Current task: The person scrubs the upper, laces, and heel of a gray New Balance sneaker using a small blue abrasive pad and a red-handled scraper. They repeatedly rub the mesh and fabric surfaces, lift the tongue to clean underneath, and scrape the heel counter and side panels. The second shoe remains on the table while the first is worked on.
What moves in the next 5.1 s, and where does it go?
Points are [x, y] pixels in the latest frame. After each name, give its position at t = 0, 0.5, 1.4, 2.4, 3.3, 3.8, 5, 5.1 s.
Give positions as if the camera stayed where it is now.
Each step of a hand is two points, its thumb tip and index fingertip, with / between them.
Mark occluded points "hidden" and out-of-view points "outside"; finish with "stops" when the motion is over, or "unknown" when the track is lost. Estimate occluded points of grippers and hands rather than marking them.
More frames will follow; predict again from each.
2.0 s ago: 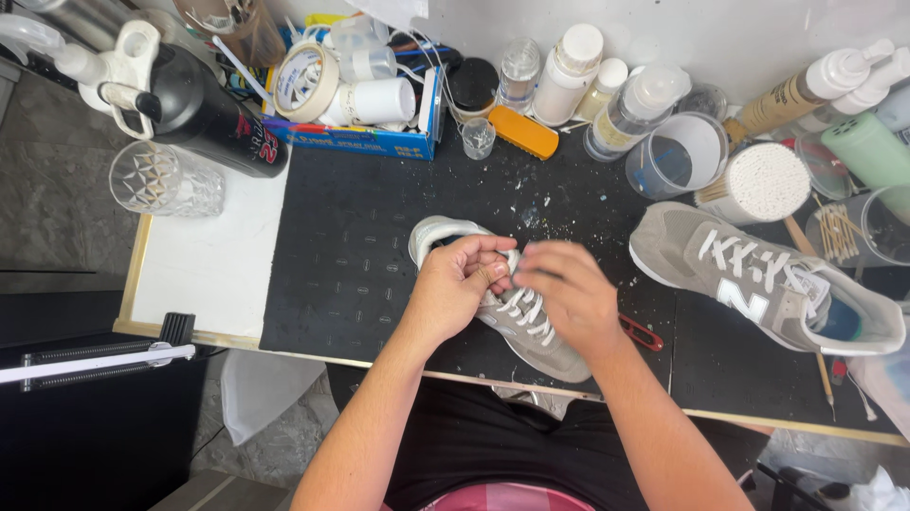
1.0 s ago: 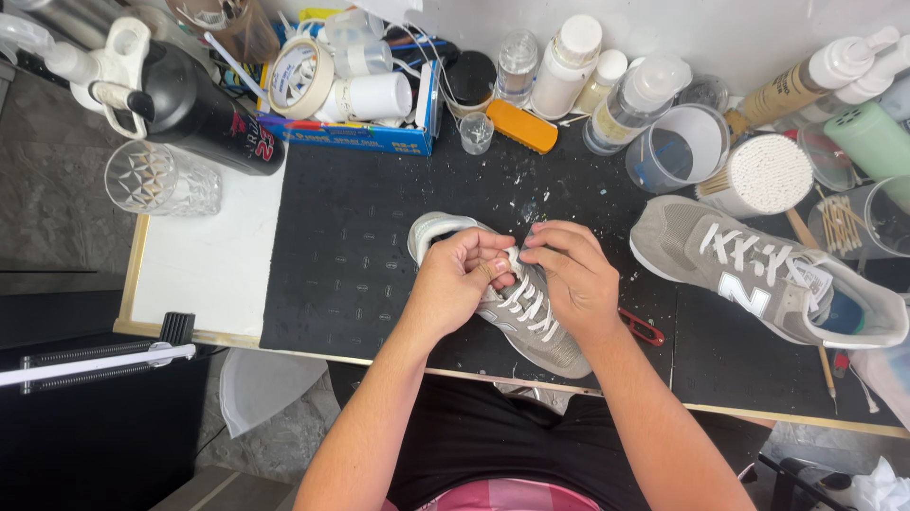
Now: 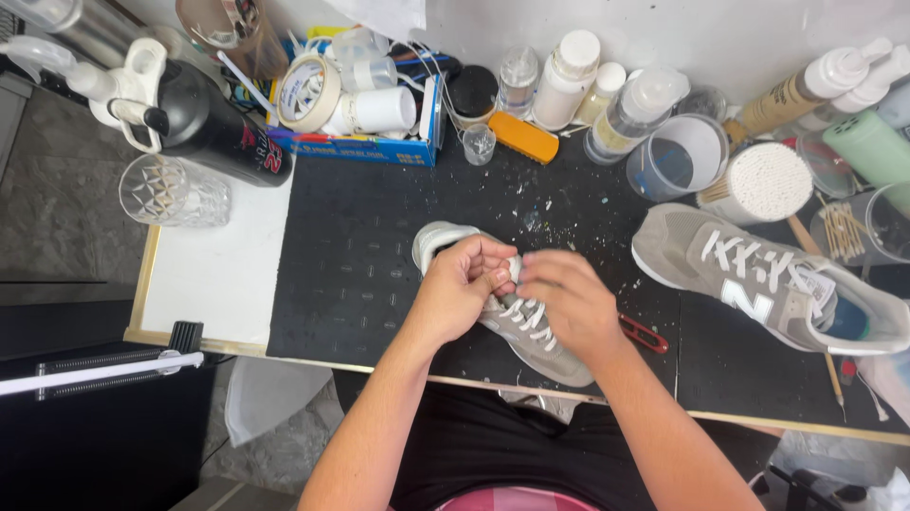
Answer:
small blue abrasive pad: [520, 267] [537, 260] [565, 249] [532, 263] [532, 244] [529, 263] hidden hidden
left hand: [509, 268]/[516, 254] [509, 269]/[514, 253] [507, 271]/[511, 250] [510, 273]/[491, 269] [510, 272]/[487, 270] [513, 274]/[483, 269] [510, 279]/[508, 256] [511, 277]/[507, 258]
right hand: [541, 286]/[523, 283] [540, 280]/[527, 277] [559, 244]/[559, 226] [533, 265]/[533, 262] [528, 247]/[529, 242] [533, 263]/[535, 258] [547, 305]/[525, 268] [547, 310]/[527, 280]

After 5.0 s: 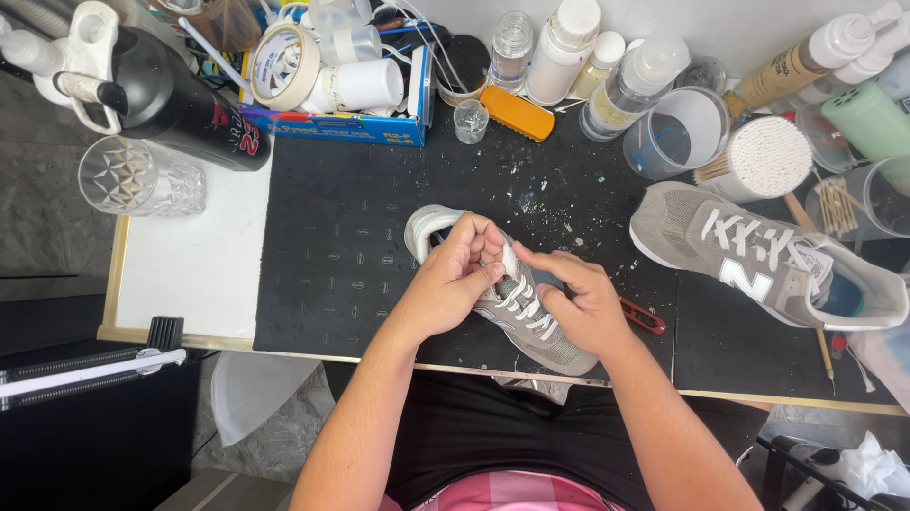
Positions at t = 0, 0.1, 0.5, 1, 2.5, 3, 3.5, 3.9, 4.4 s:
small blue abrasive pad: hidden hidden [549, 264] [541, 251] [528, 275] [538, 254] [522, 249] stops
left hand: [504, 267]/[502, 244] [504, 265]/[500, 245] [523, 255]/[520, 239] [503, 238]/[516, 227] [506, 245]/[509, 236] [504, 245]/[505, 235] stops
right hand: [542, 292]/[519, 255] [542, 297]/[521, 268] [546, 275]/[550, 253] [534, 256]/[531, 238] [535, 276]/[518, 265] [537, 268]/[543, 235] [530, 252]/[540, 245] [531, 259]/[537, 255] [530, 259]/[533, 259]

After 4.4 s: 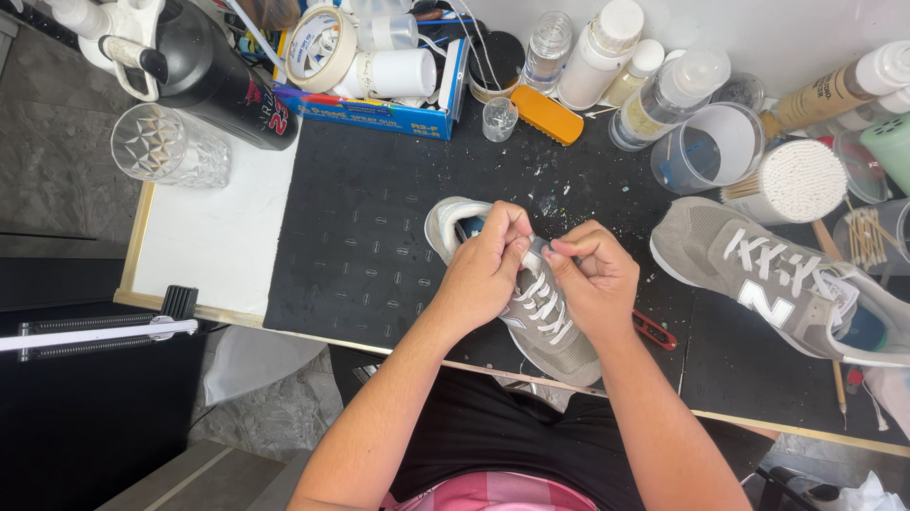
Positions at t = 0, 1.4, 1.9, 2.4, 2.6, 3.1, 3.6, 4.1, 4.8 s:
gray New Balance sneaker: [518, 295] [524, 299] [500, 318] [505, 347] [500, 336] [525, 284] [529, 282] [537, 251] [535, 259]
small blue abrasive pad: [540, 247] [623, 303] [654, 348] [639, 352] [640, 348] [650, 342] [542, 319] [564, 277] [559, 298]
left hand: [526, 240]/[522, 229] [497, 303]/[501, 277] [471, 333]/[467, 321] [484, 323]/[468, 313] [476, 384]/[472, 329] [518, 335]/[497, 319] [511, 321]/[498, 314] [546, 293]/[540, 298] [547, 283]/[536, 299]
right hand: [550, 259]/[554, 259] [619, 308]/[646, 298] [643, 345]/[658, 343] [633, 354]/[646, 356] [635, 352]/[654, 354] [645, 347]/[683, 342] [546, 329]/[559, 309] [571, 284]/[575, 266] [562, 304]/[565, 295]

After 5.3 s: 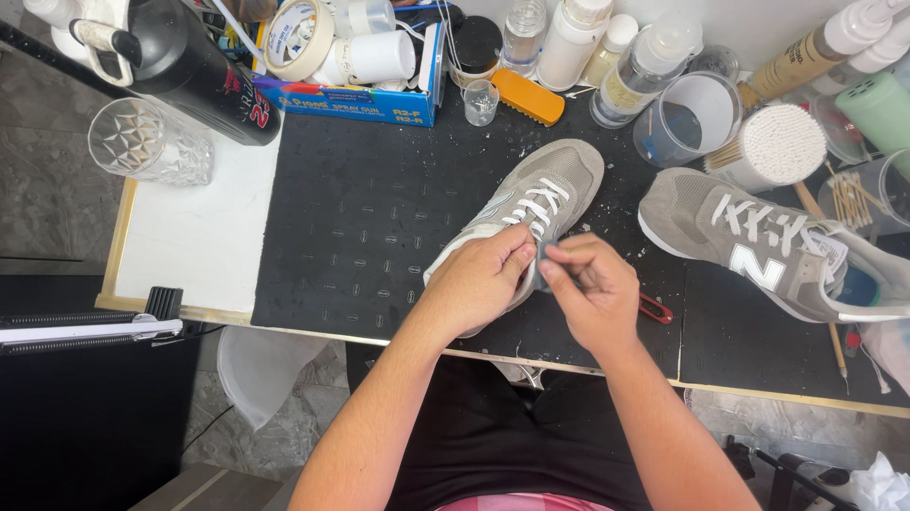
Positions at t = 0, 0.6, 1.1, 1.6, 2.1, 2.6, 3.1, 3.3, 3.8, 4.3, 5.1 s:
gray New Balance sneaker: [520, 226] [519, 223] [520, 226] [522, 226] [524, 223] [522, 224] [527, 226] [529, 232] [519, 247] [510, 228] [502, 219]
small blue abrasive pad: [545, 261] [544, 266] [547, 268] [549, 248] [546, 257] [546, 254] [556, 264] [558, 300] [578, 294] [582, 283] [569, 287]
left hand: [532, 246]/[530, 253] [528, 244]/[526, 252] [531, 249]/[531, 254] [534, 251]/[533, 261] [533, 250]/[530, 262] [533, 250]/[532, 262] [547, 271]/[527, 267] [530, 264]/[520, 264] [493, 254]/[504, 232] [476, 237]/[477, 216] [510, 272]/[521, 280]
right hand: [548, 268]/[552, 257] [545, 272]/[548, 265] [549, 272]/[551, 268] [552, 257]/[554, 251] [550, 256]/[552, 251] [556, 256]/[559, 245] [566, 262]/[570, 250] [564, 307]/[567, 295] [581, 301]/[594, 278] [584, 294]/[597, 270] [571, 306]/[575, 277]

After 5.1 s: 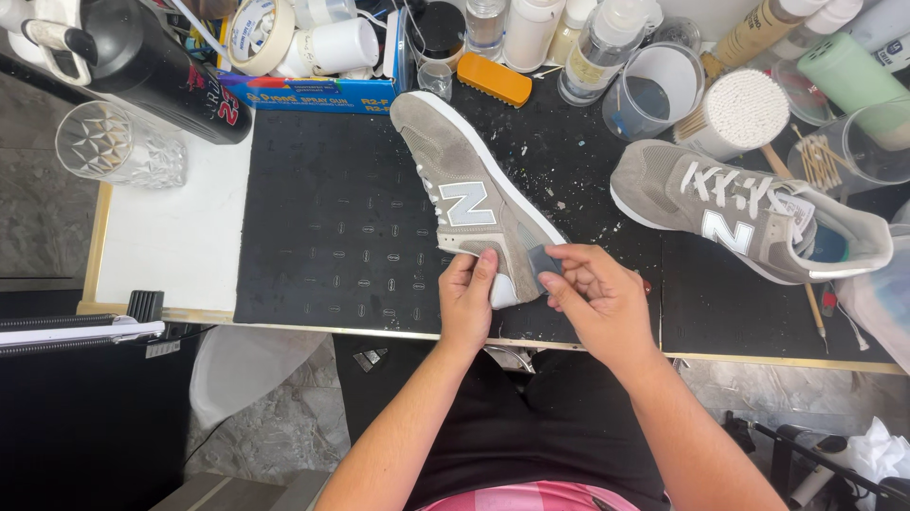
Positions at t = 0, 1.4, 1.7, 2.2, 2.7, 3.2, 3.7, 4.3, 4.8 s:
gray New Balance sneaker: [478, 203] [480, 203] [481, 203] [481, 205] [483, 204] [482, 205] [479, 202] [489, 181] [489, 175]
small blue abrasive pad: [543, 263] [524, 261] [512, 238] [520, 256] [525, 264] [533, 299] [539, 293] [563, 268] [627, 228]
red-handled scraper snips: [644, 285] [644, 285] [644, 285] [644, 285] [644, 285] [644, 285] [644, 285] [644, 285] [616, 258]
left hand: [488, 255]/[500, 262] [496, 254]/[505, 249] [499, 255]/[508, 253] [496, 254]/[505, 251] [499, 254]/[509, 254] [496, 253]/[508, 254] [490, 251]/[501, 259] [507, 269]/[496, 234] [543, 245]/[531, 239]
right hand: [547, 281]/[549, 253] [524, 277]/[523, 265] [517, 251]/[519, 245] [522, 267]/[520, 259] [527, 276]/[525, 270] [537, 308]/[533, 293] [537, 308]/[539, 301] [562, 281]/[571, 252] [619, 251]/[618, 233]

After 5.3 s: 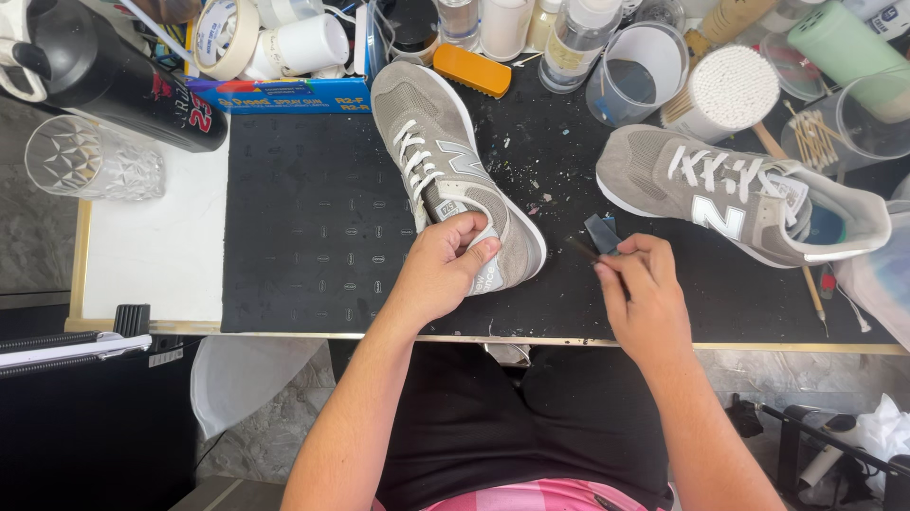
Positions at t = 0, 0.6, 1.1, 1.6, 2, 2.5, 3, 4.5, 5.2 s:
gray New Balance sneaker: [454, 179] [449, 178] [449, 176] [449, 176] [449, 176] [451, 178] [433, 178] stops
red-handled scraper snips: [599, 263] [546, 270] [550, 265] [553, 257] [548, 254] [529, 240] [515, 256] [484, 264] [487, 251]
left hand: [495, 241]/[496, 229] [497, 240]/[498, 232] [498, 240]/[495, 229] [496, 239]/[495, 228] [498, 240]/[495, 230] [499, 239]/[500, 227] [469, 241]/[444, 223] [470, 242]/[468, 243] [472, 239]/[469, 239]
right hand: [597, 270]/[603, 262] [527, 277]/[529, 247] [533, 273]/[532, 248] [532, 262]/[533, 238] [533, 262]/[534, 236] [539, 252]/[532, 230] [521, 268]/[523, 247] [500, 271]/[495, 255] [499, 263]/[501, 247]

